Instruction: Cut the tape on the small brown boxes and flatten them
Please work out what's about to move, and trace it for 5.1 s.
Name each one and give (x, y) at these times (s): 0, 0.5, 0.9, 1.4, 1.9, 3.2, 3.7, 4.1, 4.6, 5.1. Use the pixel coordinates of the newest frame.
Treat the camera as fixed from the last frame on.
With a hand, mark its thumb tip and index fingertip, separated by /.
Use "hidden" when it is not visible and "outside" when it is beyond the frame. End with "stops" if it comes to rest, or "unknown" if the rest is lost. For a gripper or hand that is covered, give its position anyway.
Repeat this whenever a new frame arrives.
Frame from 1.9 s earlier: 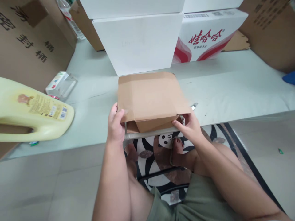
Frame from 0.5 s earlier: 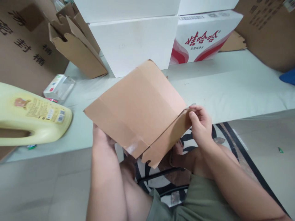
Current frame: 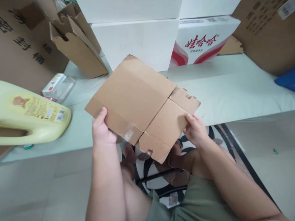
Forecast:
small brown cardboard box: (143, 107) (227, 85) outside (229, 48) stops
small brown cardboard box: (79, 49) (79, 49) (79, 49) (79, 49) (79, 49) (79, 56) (127, 107) (150, 121) (147, 117) (145, 115)
left hand: (106, 105)/(105, 105) (95, 107)/(109, 104) (100, 105)/(113, 105) (108, 101)/(119, 105) (100, 109)/(113, 114) (78, 123)/(81, 131) (56, 126)/(65, 119) (71, 125)/(94, 114) (91, 118)/(101, 123) (104, 112)/(100, 110)
right hand: (183, 115)/(182, 118) (239, 114)/(241, 121) (277, 75)/(285, 75) (214, 107)/(211, 102) (217, 109)/(212, 104) (82, 63)/(85, 64) (145, 126)/(144, 131) (182, 141)/(181, 137) (170, 134)/(162, 123) (165, 132)/(163, 120)

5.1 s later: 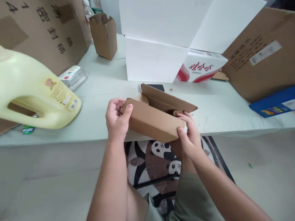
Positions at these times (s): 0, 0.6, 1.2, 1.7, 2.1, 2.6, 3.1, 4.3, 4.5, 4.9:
small brown cardboard box: (158, 114) (158, 114) (155, 111) (166, 101) (162, 111) (158, 113) stops
white utility knife: (186, 122) (186, 122) (186, 122) (186, 122) (186, 122) (187, 122) (188, 122) (170, 122) (174, 125) (189, 140)
left hand: (132, 103)/(126, 102) (135, 106)/(137, 97) (127, 102)/(131, 100) unknown
right hand: (178, 128)/(177, 118) (179, 124)/(178, 117) (179, 126)/(175, 117) (184, 132)/(191, 108) (172, 124)/(167, 118) (180, 121)/(178, 116) (187, 129)/(185, 121) (162, 118)/(158, 113) (164, 120)/(160, 114) (175, 134)/(169, 129)

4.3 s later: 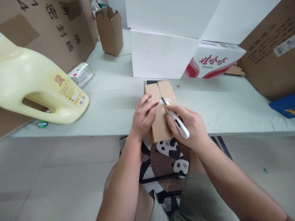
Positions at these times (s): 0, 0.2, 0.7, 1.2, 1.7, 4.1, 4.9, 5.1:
small brown cardboard box: (160, 112) (161, 112) (162, 112) (163, 109) (160, 105) (166, 117) (273, 107) (292, 70)
white utility knife: (177, 120) (181, 123) (199, 141) (193, 115) (196, 109) stops
left hand: (155, 106)/(160, 102) (154, 106)/(160, 103) (150, 106)/(159, 102) (149, 106)/(156, 101) (141, 105)/(143, 103) (137, 103)/(137, 104) (155, 102)/(159, 102) (159, 102)/(162, 102)
right hand: (168, 116)/(164, 110) (170, 118)/(166, 112) (182, 133)/(176, 127) (193, 124)/(192, 112) (175, 127)/(175, 120) (218, 127)/(211, 126) (283, 135)/(285, 139) (289, 93)/(272, 94)

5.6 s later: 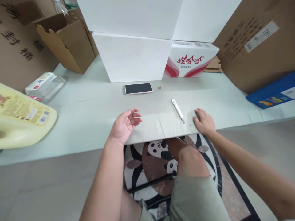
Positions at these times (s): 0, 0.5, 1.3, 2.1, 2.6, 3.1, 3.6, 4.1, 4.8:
small brown cardboard box: (66, 45) (66, 45) (66, 51) (113, 129) (142, 122) (143, 126) (154, 126) (161, 129) (158, 126)
left hand: (132, 111)/(137, 110) (100, 118)/(109, 119) (79, 122)/(72, 137) (35, 130)/(51, 118) (91, 115)/(105, 115) (100, 117)/(110, 122) (126, 138)/(119, 131) (143, 153)/(120, 140) (158, 146)/(147, 121)
right hand: (194, 117)/(193, 111) (189, 113)/(189, 108) (52, 55)/(65, 43) (150, 140)/(139, 138) (163, 132)/(156, 127) (173, 159)/(162, 143) (183, 139)/(179, 130) (189, 129)/(189, 116) (195, 127)/(183, 112)

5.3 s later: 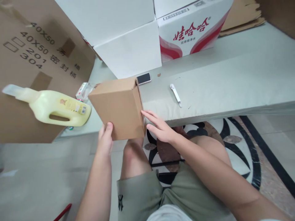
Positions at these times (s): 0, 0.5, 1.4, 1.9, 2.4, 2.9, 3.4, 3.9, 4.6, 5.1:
small brown cardboard box: (119, 109) (143, 103) (147, 109) (150, 106) (148, 109) stops
white utility knife: (175, 95) (175, 95) (170, 98) (188, 66) (177, 119) (167, 139) (161, 141) (162, 143) (167, 142) (170, 141)
left hand: (110, 120)/(112, 115) (130, 112)/(127, 106) (139, 88)/(142, 79) stops
right hand: (144, 126)/(137, 114) (156, 124)/(148, 117) (176, 106)/(173, 104) (178, 87)/(180, 80) (153, 114)/(150, 114) (154, 124)/(149, 124) (151, 125)/(149, 129) (152, 126)/(149, 130) (155, 127)/(152, 129) (156, 125)/(153, 129)

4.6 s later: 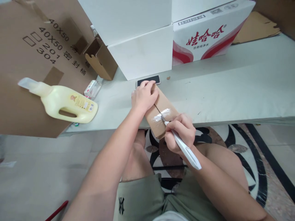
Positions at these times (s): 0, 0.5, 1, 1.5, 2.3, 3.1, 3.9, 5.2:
small brown cardboard box: (159, 112) (159, 112) (159, 112) (159, 112) (159, 112) (159, 112) (158, 111) (148, 107)
white utility knife: (183, 147) (188, 146) (188, 147) (189, 146) (192, 150) (183, 141) (219, 110) (187, 97)
left hand: (154, 90)/(156, 83) (154, 89)/(156, 83) (154, 89)/(156, 83) (154, 90)/(156, 83) (154, 90)/(156, 83) (154, 89)/(156, 83) (153, 89)/(156, 83) (128, 94)/(130, 99)
right hand: (170, 131)/(168, 133) (171, 129)/(168, 132) (172, 129)/(168, 132) (173, 127)/(170, 131) (174, 128)/(172, 131) (170, 125)/(167, 128) (200, 96)/(197, 102) (167, 110)/(168, 104)

